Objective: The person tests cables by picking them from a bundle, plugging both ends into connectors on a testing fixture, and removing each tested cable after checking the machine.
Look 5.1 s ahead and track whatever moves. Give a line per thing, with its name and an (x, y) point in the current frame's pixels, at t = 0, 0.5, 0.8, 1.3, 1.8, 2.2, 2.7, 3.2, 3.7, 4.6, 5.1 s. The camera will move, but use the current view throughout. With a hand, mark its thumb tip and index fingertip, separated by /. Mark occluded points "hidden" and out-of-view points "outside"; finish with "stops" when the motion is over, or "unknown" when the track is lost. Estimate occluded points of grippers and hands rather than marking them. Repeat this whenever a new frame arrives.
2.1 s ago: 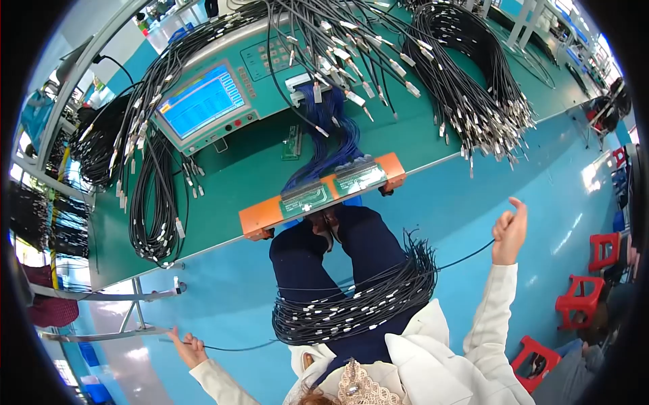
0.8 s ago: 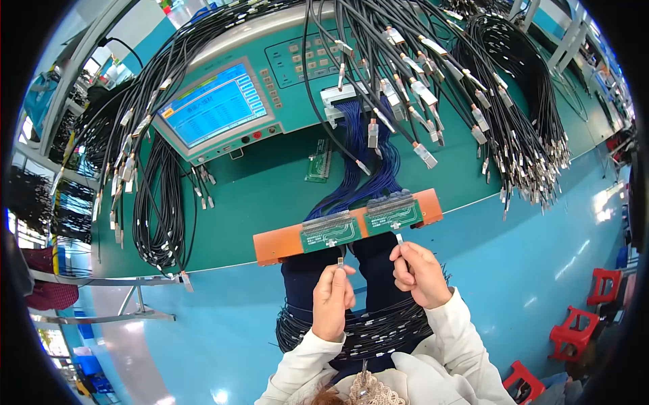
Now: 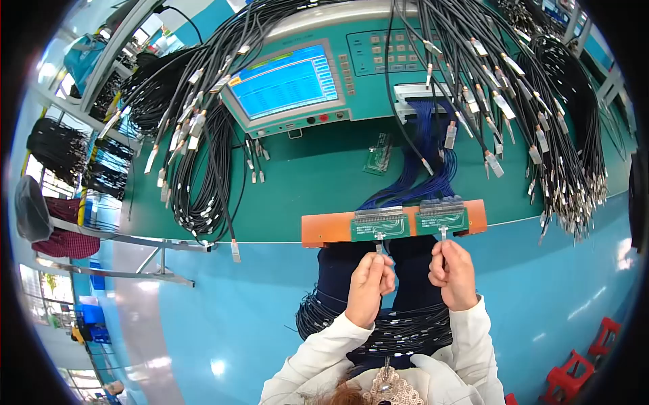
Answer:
black cable with metal plugs: (401, 329) (403, 327) (403, 326) (389, 304) (389, 304) (389, 304) (393, 311) (397, 317) (401, 323) hidden hidden
black cable with metal plugs: hidden hidden hidden hidden (158, 289) (160, 346) (170, 339) (180, 331) (395, 400) (389, 390) (385, 384)
left hand: (379, 257)/(389, 262) (380, 252)/(390, 257) (382, 246)/(391, 253) (295, 271)/(295, 265) (187, 239)/(192, 240) (278, 358)/(289, 346) unknown
right hand: (447, 242)/(436, 252) (448, 242)/(437, 252) (445, 239)/(434, 249) (473, 251)/(463, 255) (378, 331)/(373, 330) (310, 282)/(298, 285) unknown

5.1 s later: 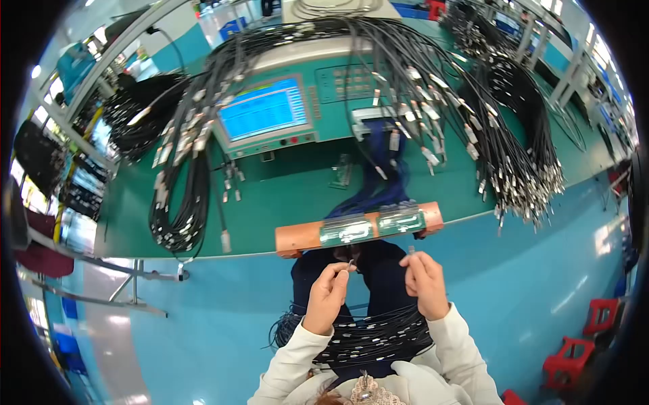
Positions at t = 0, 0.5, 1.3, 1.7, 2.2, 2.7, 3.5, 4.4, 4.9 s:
black cable with metal plugs: (370, 339) (384, 313) (375, 312) (374, 310) (371, 326) (304, 329) stops
black cable with metal plugs: hidden hidden hidden hidden hidden (198, 251) (191, 290) (268, 334) (317, 353)
left hand: (346, 274)/(353, 275) (352, 264)/(362, 269) (348, 252)/(359, 257) (348, 248)/(359, 253) (350, 249)/(360, 251) (173, 260)/(174, 262) (243, 318)/(240, 315) (159, 280)/(167, 278) (140, 297)/(140, 288)
right hand: (413, 256)/(404, 265) (407, 240)/(397, 250) (405, 237)/(398, 246) (405, 236)/(398, 245) (405, 235)/(396, 246) (443, 264)/(436, 274) (293, 282)/(288, 282) (471, 290)/(450, 299) (519, 267)/(507, 271)

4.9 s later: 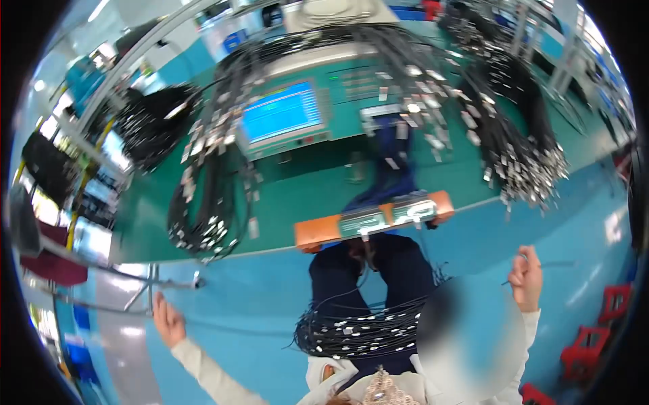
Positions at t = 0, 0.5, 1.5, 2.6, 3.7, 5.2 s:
black cable with metal plugs: (330, 299) (408, 322) hidden hidden hidden hidden
black cable with metal plugs: (340, 337) (416, 341) (407, 305) (393, 285) (396, 284) (335, 321)
left hand: (160, 296)/(160, 288) (378, 287)/(382, 293) (348, 264)/(358, 268) (366, 245)/(376, 247) (368, 242)/(378, 246) (205, 249)/(208, 255)
right hand: (528, 246)/(518, 251) (436, 262)/(430, 273) (433, 239)/(423, 245) (420, 224)/(411, 235) (419, 224)/(410, 235) (443, 251)/(437, 262)

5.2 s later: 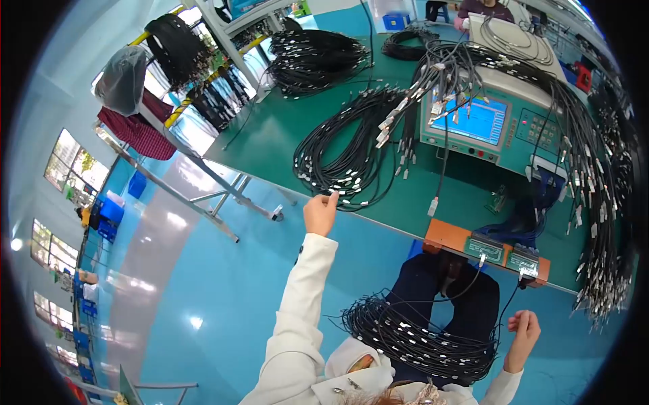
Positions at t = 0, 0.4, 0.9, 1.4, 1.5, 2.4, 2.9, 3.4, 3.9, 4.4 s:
black cable with metal plugs: (441, 301) (441, 301) (441, 301) (462, 336) (460, 337) (490, 390) outside (458, 360) (478, 329) (486, 325)
black cable with metal plugs: (370, 202) (351, 247) (410, 340) (456, 358) (455, 360) (563, 334) outside (445, 382) (467, 353) (471, 351)
left hand: (332, 194)/(329, 201) (385, 302)/(389, 306) (279, 225)/(289, 229) (474, 282)/(472, 281) (479, 284)/(477, 291) (522, 355)/(556, 333) (255, 291)/(275, 249) (466, 294)/(474, 299) (480, 271)/(484, 281) (479, 271)/(484, 279)
right hand: (527, 310)/(516, 317) (460, 268)/(441, 270) (521, 371)/(509, 384) (528, 295)/(523, 291) (520, 294)/(514, 293) (531, 355)/(545, 346) unknown

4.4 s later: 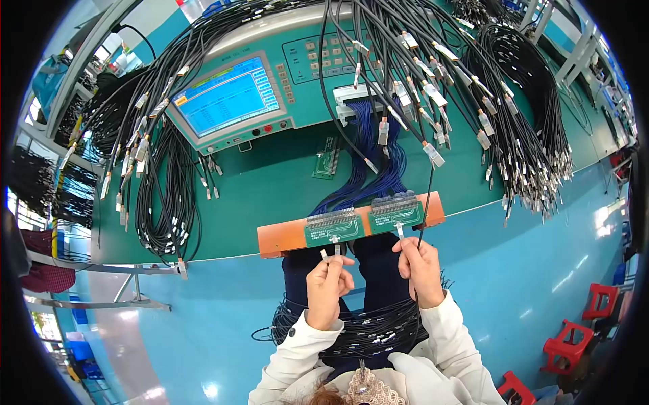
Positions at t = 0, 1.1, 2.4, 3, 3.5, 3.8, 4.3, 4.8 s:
black cable with metal plugs: (370, 324) (357, 329) (250, 397) (250, 397) (250, 397) (366, 393) (423, 376) hidden
black cable with metal plugs: (377, 346) (377, 347) (353, 390) outside (377, 386) (379, 377) (413, 365) (365, 380)
left hand: (337, 259)/(351, 261) (335, 255)/(350, 258) (223, 305)/(245, 302) (135, 344)/(140, 338) (317, 300)/(310, 286) (334, 300)/(326, 308) (273, 350)/(281, 350) (175, 324)/(186, 321)
right hand: (405, 240)/(396, 251) (404, 238)/(397, 249) (505, 264)/(493, 260) (591, 275)/(586, 260) (426, 274)/(423, 274) (417, 287)/(415, 296) (530, 295)/(520, 306) (514, 275)/(504, 280)

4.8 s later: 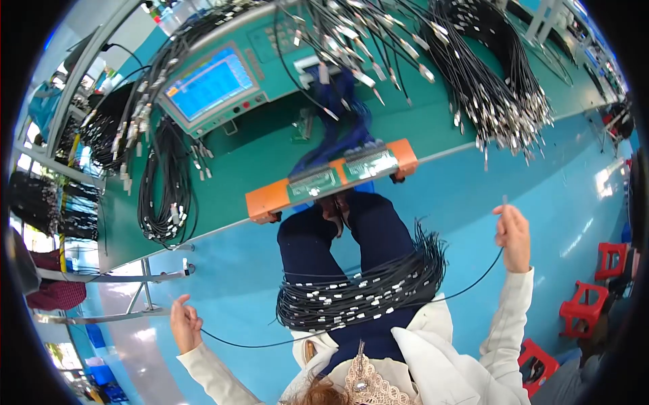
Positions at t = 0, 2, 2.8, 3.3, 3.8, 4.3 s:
black cable with metal plugs: (355, 324) (349, 277) (349, 273) (280, 278) stops
black cable with metal plugs: hidden hidden hidden (188, 233) (197, 224) (186, 275)
right hand: (501, 209)/(492, 216) (373, 179)/(367, 190) (373, 177)/(366, 188) (415, 195)/(411, 208) (341, 247)/(340, 256) (251, 222)/(247, 236)

